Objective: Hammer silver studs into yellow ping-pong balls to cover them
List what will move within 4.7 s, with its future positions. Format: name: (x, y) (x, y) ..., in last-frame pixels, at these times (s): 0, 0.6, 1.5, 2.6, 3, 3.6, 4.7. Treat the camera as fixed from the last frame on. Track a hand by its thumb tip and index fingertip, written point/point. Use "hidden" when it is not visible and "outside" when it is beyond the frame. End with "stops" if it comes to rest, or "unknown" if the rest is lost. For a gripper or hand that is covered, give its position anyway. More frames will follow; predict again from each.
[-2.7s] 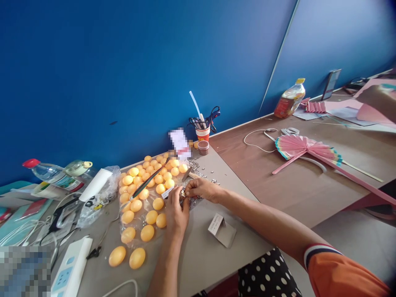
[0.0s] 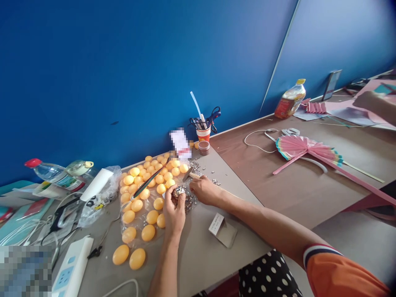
right hand: (195, 190)/(192, 193) (194, 189)/(191, 191) (186, 185)/(191, 187) (185, 193)/(187, 191) stops

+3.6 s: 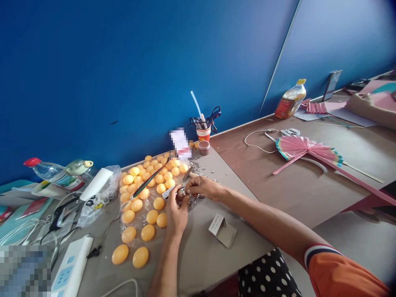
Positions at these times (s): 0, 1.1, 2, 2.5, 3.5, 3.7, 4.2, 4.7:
right hand: (185, 194)/(187, 193) (184, 195)/(189, 194) (188, 196)/(191, 194) (192, 192)/(190, 190) (190, 186)/(187, 185) (187, 185)/(187, 185) (189, 190)/(188, 189) (187, 188)/(187, 188)

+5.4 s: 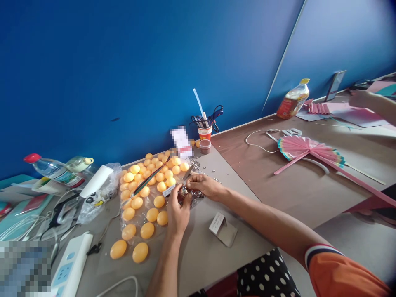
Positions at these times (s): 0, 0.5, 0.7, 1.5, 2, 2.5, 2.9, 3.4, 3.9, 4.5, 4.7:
silver-studded ping-pong ball: (184, 191) (183, 190) (185, 191) (183, 190) (184, 191) (185, 192) (185, 193) (174, 190) stops
left hand: (188, 193)/(182, 185) (188, 192)/(183, 184) (188, 192)/(182, 184) (188, 192)/(182, 184) (188, 193)/(183, 185) (189, 194)/(185, 185) (190, 194)/(185, 185) (175, 189)/(175, 184) (178, 189)/(178, 184) (180, 190)/(174, 181) (181, 190)/(175, 182)
right hand: (184, 186)/(188, 188) (185, 184)/(190, 186) (185, 182)/(190, 185) (185, 185)/(189, 187) (185, 186)/(188, 189) (184, 188)/(190, 189) (185, 187)/(190, 188) (194, 192)/(193, 193) (196, 193)/(194, 195) (192, 190)/(190, 193) (192, 187)/(189, 188)

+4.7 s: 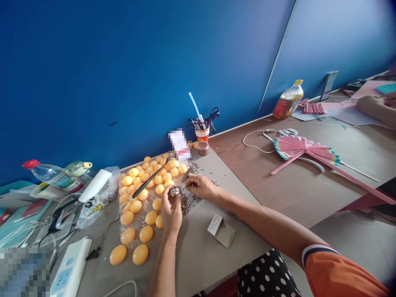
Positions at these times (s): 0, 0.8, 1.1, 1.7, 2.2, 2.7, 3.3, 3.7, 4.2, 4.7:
left hand: (179, 193)/(173, 185) (183, 194)/(179, 184) (184, 195)/(181, 185) (185, 197)/(182, 185) (175, 191)/(173, 181) stops
right hand: (190, 189)/(188, 190) (185, 191)/(186, 189) (184, 192)/(186, 191) (182, 192)/(189, 190) (189, 182)/(189, 181) (192, 197)/(192, 196) (195, 195)/(194, 195) (192, 185)/(188, 186) (193, 194)/(192, 195) (192, 185)/(185, 188)

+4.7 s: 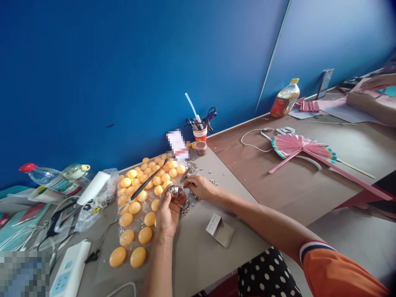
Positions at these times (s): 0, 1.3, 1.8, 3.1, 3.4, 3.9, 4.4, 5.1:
left hand: (171, 191)/(171, 185) (179, 193)/(174, 183) (182, 194)/(176, 187) (181, 194)/(176, 186) (170, 191)/(171, 183) (173, 191)/(169, 181) (167, 191)/(168, 184) (157, 190)/(169, 192)
right hand: (191, 186)/(184, 189) (182, 192)/(184, 192) (183, 193)/(185, 192) (184, 192)/(187, 190) (181, 187)/(187, 187) (181, 189)/(186, 190) (181, 190)/(187, 190) (186, 194)/(186, 196)

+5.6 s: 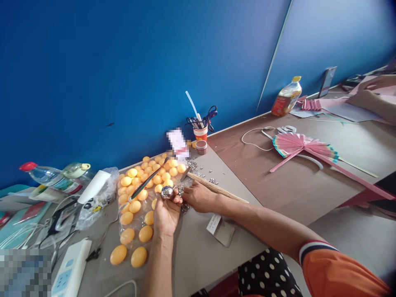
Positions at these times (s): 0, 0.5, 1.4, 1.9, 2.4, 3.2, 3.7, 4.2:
silver-studded ping-pong ball: (167, 193) (170, 193) (171, 194) (173, 195) stops
silver stud: hidden hidden (182, 186) (180, 191) (179, 195) (180, 195) hidden hidden
left hand: (160, 188)/(169, 191) (164, 189)/(170, 185) (162, 187)/(172, 195) (166, 187)/(174, 193) (170, 187)/(177, 191) (170, 189)/(177, 193) (169, 192)/(173, 189) unknown
right hand: (188, 201)/(187, 201) (187, 192)/(187, 196) (182, 188)/(183, 188) (180, 195)/(181, 193) (181, 197)/(181, 196) (184, 198)/(183, 198) (179, 198)/(183, 197) (180, 193)/(185, 193)

